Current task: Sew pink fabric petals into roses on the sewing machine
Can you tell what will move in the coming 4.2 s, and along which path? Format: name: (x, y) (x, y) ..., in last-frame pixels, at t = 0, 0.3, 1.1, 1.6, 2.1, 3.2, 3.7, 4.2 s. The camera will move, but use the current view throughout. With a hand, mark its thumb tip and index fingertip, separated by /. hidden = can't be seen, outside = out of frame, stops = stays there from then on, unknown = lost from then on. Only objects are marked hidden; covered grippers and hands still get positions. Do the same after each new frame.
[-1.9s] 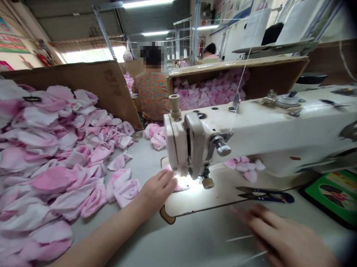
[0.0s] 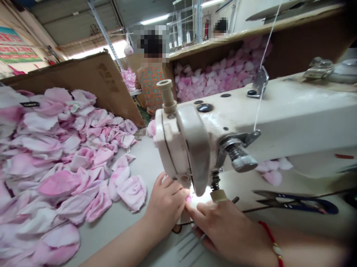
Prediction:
metal tweezers: (194, 242) (204, 198) (242, 180) (264, 170) (227, 261) (266, 248) (282, 256) (299, 264)
pink and white fabric piece: (187, 195) (184, 199) (184, 197) (177, 184) stops
small pink fabric petal: hidden hidden hidden (246, 161) (198, 246) (196, 242) (194, 235) (196, 242)
left hand: (187, 195)/(191, 194) (187, 196)/(190, 194) (183, 198)/(192, 195) (181, 204)/(194, 197) (199, 228)/(201, 221) (194, 247)/(197, 221) (194, 238)/(197, 219) (201, 254)/(197, 216)
right hand: (200, 231)/(184, 208) (214, 201)/(218, 207) (223, 180)/(224, 183) (280, 176)/(278, 171) outside/(235, 257) (293, 255)/(263, 223) unknown

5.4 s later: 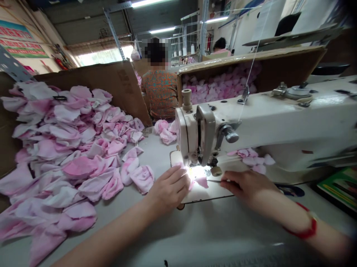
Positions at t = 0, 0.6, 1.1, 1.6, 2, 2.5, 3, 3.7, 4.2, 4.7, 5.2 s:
metal tweezers: (218, 182) (208, 175) (204, 179) hidden hidden hidden hidden hidden hidden (198, 180) (195, 189)
pink and white fabric piece: (189, 180) (183, 174) (185, 175) (187, 177) (186, 181) (187, 181) (180, 170) (180, 167) (179, 168) (178, 167) (188, 179)
small pink fabric petal: (201, 181) (194, 182) (190, 180) (191, 180) (190, 183) (191, 182) hidden hidden hidden hidden hidden
left hand: (187, 189)/(194, 188) (189, 179)/(188, 180) (190, 176)/(191, 176) (191, 175)/(192, 179) (193, 178)/(189, 180) (187, 176)/(189, 181) (189, 178)/(192, 181) (188, 176)/(190, 179) (189, 177)/(193, 178) (183, 176)/(189, 177) (189, 179)/(186, 185)
right hand: (223, 183)/(225, 187) (213, 176)/(218, 179) (211, 175)/(212, 181) (211, 175)/(217, 183) (212, 172)/(216, 180) (213, 172)/(217, 181) (211, 174)/(212, 179) (212, 175)/(213, 179) (213, 175)/(215, 181) (213, 175)/(214, 181) (205, 187)/(205, 191)

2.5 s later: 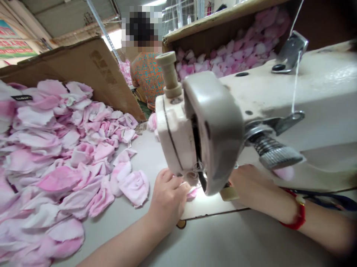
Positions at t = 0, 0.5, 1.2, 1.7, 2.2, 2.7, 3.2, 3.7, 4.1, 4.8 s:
metal tweezers: hidden hidden hidden hidden (202, 188) (199, 203) (210, 197) (199, 239) (200, 215) (186, 208)
pink and white fabric piece: (189, 189) (177, 176) (176, 173) (176, 175) (175, 173) (189, 189) (187, 194) (189, 195) (183, 178) (179, 183)
left hand: (187, 186)/(190, 191) (189, 190)/(193, 190) (188, 187)/(191, 189) (189, 190)/(195, 188) (182, 187)/(189, 186) (190, 192)/(187, 198) (188, 188)/(186, 192) (184, 199)/(195, 198) (194, 190)/(194, 189) (179, 175)/(183, 180)
right hand: (220, 178)/(227, 190) (219, 181)/(220, 186) (220, 182)/(222, 186) (221, 182)/(224, 188) (221, 182)/(223, 189) (211, 202)/(212, 205) (214, 195)/(217, 193) (205, 215)/(191, 204) (205, 201)/(194, 192) (198, 197)/(187, 186)

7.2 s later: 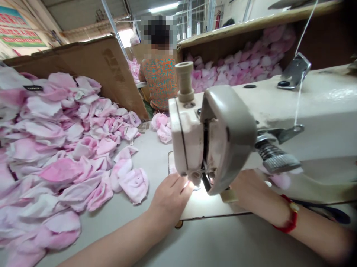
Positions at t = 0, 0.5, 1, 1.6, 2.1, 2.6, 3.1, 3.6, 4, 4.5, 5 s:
pink and white fabric piece: (175, 171) (176, 169) (180, 178) (186, 185) (188, 191) (188, 190) (176, 174) (176, 172) (177, 172) (176, 174) (175, 169)
left hand: (186, 187)/(191, 187) (184, 190)/(191, 186) (182, 193)/(188, 193) (188, 193)/(189, 195) (187, 190)/(193, 191) (189, 193)/(195, 196) (192, 195)/(196, 194) (188, 192)/(193, 188) (188, 195)/(195, 189) (188, 193)/(190, 191) (185, 185)/(187, 187)
right hand: (219, 179)/(223, 189) (220, 178)/(225, 185) (219, 177)/(224, 184) (219, 180)/(227, 186) (220, 183)/(232, 193) (222, 185)/(228, 194) (219, 187)/(223, 194) (220, 184)/(227, 193) (220, 185)/(224, 192) (217, 185)/(222, 189) (221, 176)/(227, 185)

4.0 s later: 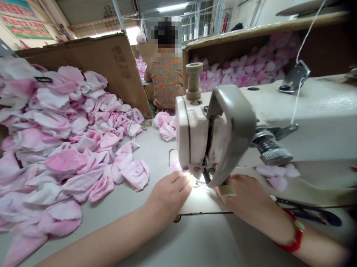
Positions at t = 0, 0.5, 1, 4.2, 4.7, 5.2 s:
pink and white fabric piece: (177, 168) (176, 171) (175, 166) outside (161, 250) outside
left hand: (187, 191)/(193, 186) (187, 189)/(189, 188) (184, 182)/(186, 184) outside/(157, 245) (150, 254)/(148, 226) outside/(168, 236)
right hand: (218, 184)/(221, 191) (215, 183)/(220, 188) (220, 175)/(225, 184) outside/(336, 233) unknown

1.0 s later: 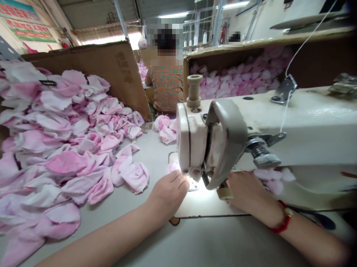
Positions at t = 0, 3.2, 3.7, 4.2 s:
pink and white fabric piece: (175, 168) outside (161, 252) outside
left hand: (184, 184)/(186, 187) outside/(157, 247) (150, 256)/(148, 229) outside/(167, 238)
right hand: (219, 179)/(224, 188) outside/(331, 237) unknown

